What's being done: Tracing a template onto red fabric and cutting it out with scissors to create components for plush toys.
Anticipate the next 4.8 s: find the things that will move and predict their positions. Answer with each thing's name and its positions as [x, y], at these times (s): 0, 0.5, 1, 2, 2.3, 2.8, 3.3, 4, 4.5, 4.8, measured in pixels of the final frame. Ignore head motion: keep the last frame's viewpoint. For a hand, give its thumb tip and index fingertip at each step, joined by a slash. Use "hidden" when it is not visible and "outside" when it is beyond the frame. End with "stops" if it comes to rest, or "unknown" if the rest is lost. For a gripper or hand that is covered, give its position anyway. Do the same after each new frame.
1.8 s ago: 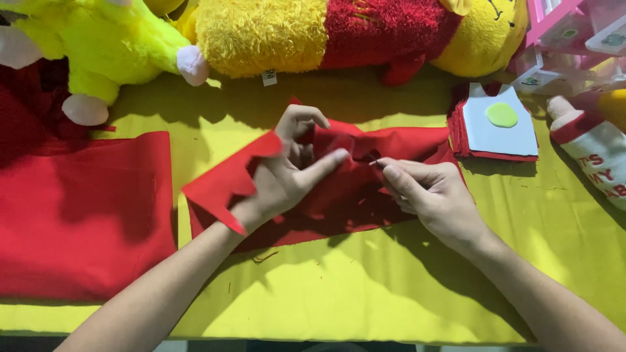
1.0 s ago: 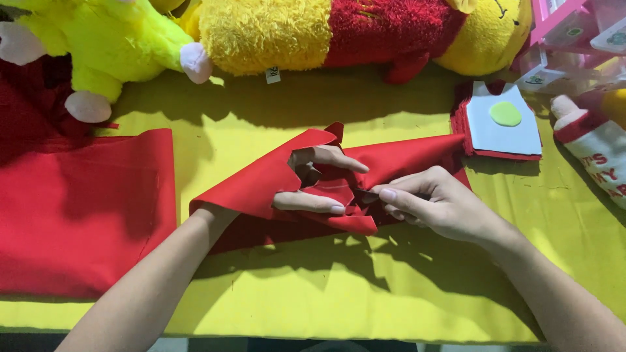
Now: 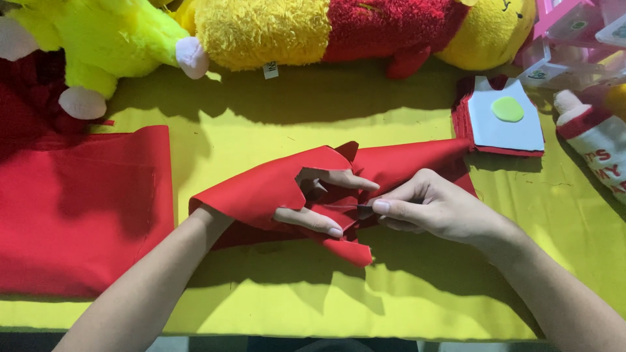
red fabric sheet with jagged edge: [308, 191] [308, 197] [307, 199] [308, 198] [309, 196] [312, 195] [313, 191] [320, 203] [282, 168] [282, 168]
green-handled thread snips: [366, 210] [364, 216] [362, 216] [358, 215] [359, 212] [358, 209] [360, 203] [374, 176] [416, 206] [416, 206]
red vest-shaped fabric cutout: hidden hidden hidden hidden hidden hidden hidden [334, 184] [354, 192] [364, 177]
white vest-shaped template: [506, 120] [506, 120] [506, 120] [506, 120] [506, 120] [506, 120] [506, 120] [506, 120] [506, 120] [494, 114]
left hand: [330, 189]/[369, 194] [339, 194]/[364, 198] [339, 200]/[378, 200] [335, 210]/[371, 186] [346, 204]/[368, 183] [350, 210]/[375, 172] [365, 221]/[377, 161] [350, 188]/[358, 109] [341, 139]/[340, 112] [341, 155]/[367, 138]
right hand: [375, 207]/[400, 229] [369, 214]/[418, 222] [374, 216]/[391, 235] [363, 213]/[411, 225] [363, 212]/[399, 236] [361, 206]/[380, 241] [362, 201]/[382, 236] [384, 179]/[381, 197] [439, 136]/[443, 142] [464, 122]/[501, 82]

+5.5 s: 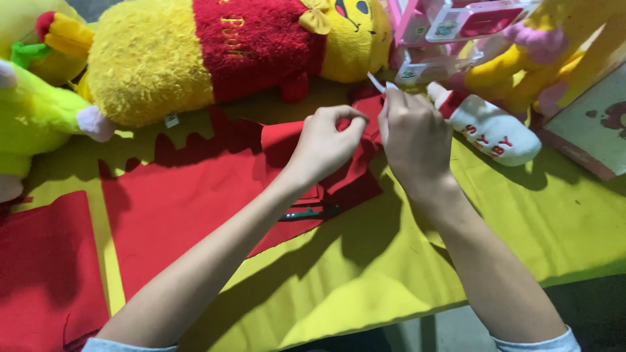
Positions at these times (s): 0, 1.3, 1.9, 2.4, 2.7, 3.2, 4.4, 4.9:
red vest-shaped fabric cutout: [352, 156] [304, 159] [320, 131] [388, 113] [391, 111] [390, 116] [387, 117] [384, 116]
white vest-shaped template: [378, 84] [379, 78] [307, 199] [325, 190] stops
left hand: [359, 125]/[370, 123] [308, 125]/[323, 104] [298, 113]/[279, 78] [372, 94]/[366, 71] [381, 147]/[372, 108] [378, 154]/[370, 118] [380, 148]/[373, 119] [379, 148]/[372, 118]
right hand: [393, 104]/[391, 94] [382, 98]/[389, 105] [300, 209]/[309, 189] [399, 100]/[403, 88] [400, 101]/[412, 79] [407, 98]/[395, 90] [402, 94]/[403, 79] [395, 94]/[401, 83]

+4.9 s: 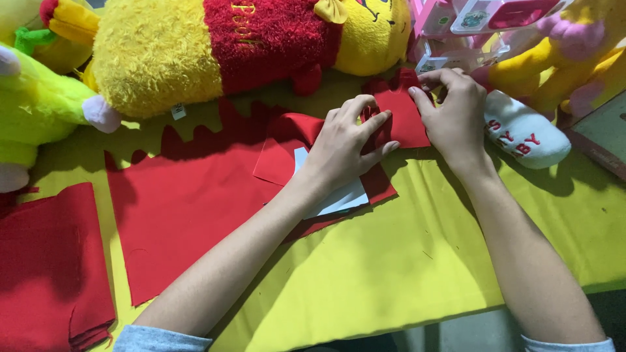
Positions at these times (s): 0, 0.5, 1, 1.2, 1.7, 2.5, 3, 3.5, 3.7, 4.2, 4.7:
red vest-shaped fabric cutout: [398, 113] [395, 115] [393, 115] [389, 113] [375, 124] stops
white vest-shaped template: [336, 193] [336, 193] [336, 193] [336, 193] [336, 193] [317, 187] [319, 202] [330, 206] [330, 206] [326, 209] [324, 141]
light green chalk disc: hidden hidden hidden hidden [304, 174] [304, 174] [312, 182] [329, 156] [380, 103] [388, 110] [388, 110]
left hand: [392, 147]/[386, 115] [398, 146]/[386, 113] [397, 147]/[384, 112] [399, 149]/[383, 109] [324, 49]/[345, 32] [275, 177]/[280, 142] [259, 150]/[269, 130] [271, 168]/[287, 157] [276, 171]/[288, 157] [257, 176]/[276, 127] [282, 169]/[249, 105]
right hand: [411, 90]/[418, 79] [407, 88]/[412, 74] [404, 96]/[395, 73] [393, 103]/[397, 88] [339, 216]/[339, 173] [309, 204]/[306, 178] [317, 192]/[312, 174] [347, 157]/[342, 153] [387, 109]/[390, 104] [327, 275]/[304, 209] [343, 160]/[318, 148]

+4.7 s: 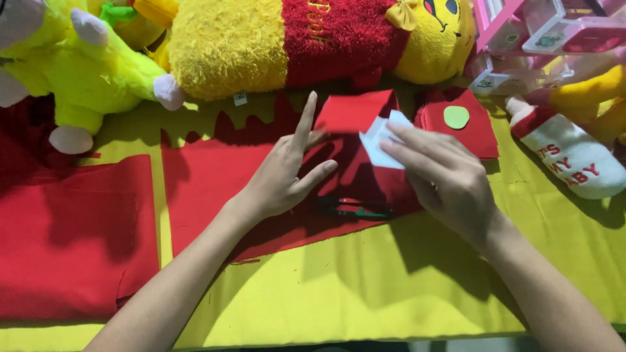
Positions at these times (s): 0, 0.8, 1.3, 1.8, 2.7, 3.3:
green-handled thread snips: [352, 209] [352, 209] [352, 209] [361, 198] [377, 184] [356, 173]
white vest-shaped template: [388, 141] [393, 125] [385, 155] [463, 94] [460, 121] [460, 122]
left hand: [336, 164]/[315, 98] [342, 204]/[346, 156] [345, 210]/[347, 154] [354, 206]/[357, 192] [351, 189]/[362, 180] [340, 177]/[348, 171]
right hand: [406, 161]/[383, 147] [406, 139]/[387, 124] [405, 162]/[394, 157] [470, 122]/[460, 99] [426, 159]/[432, 132] [379, 186]/[367, 171]

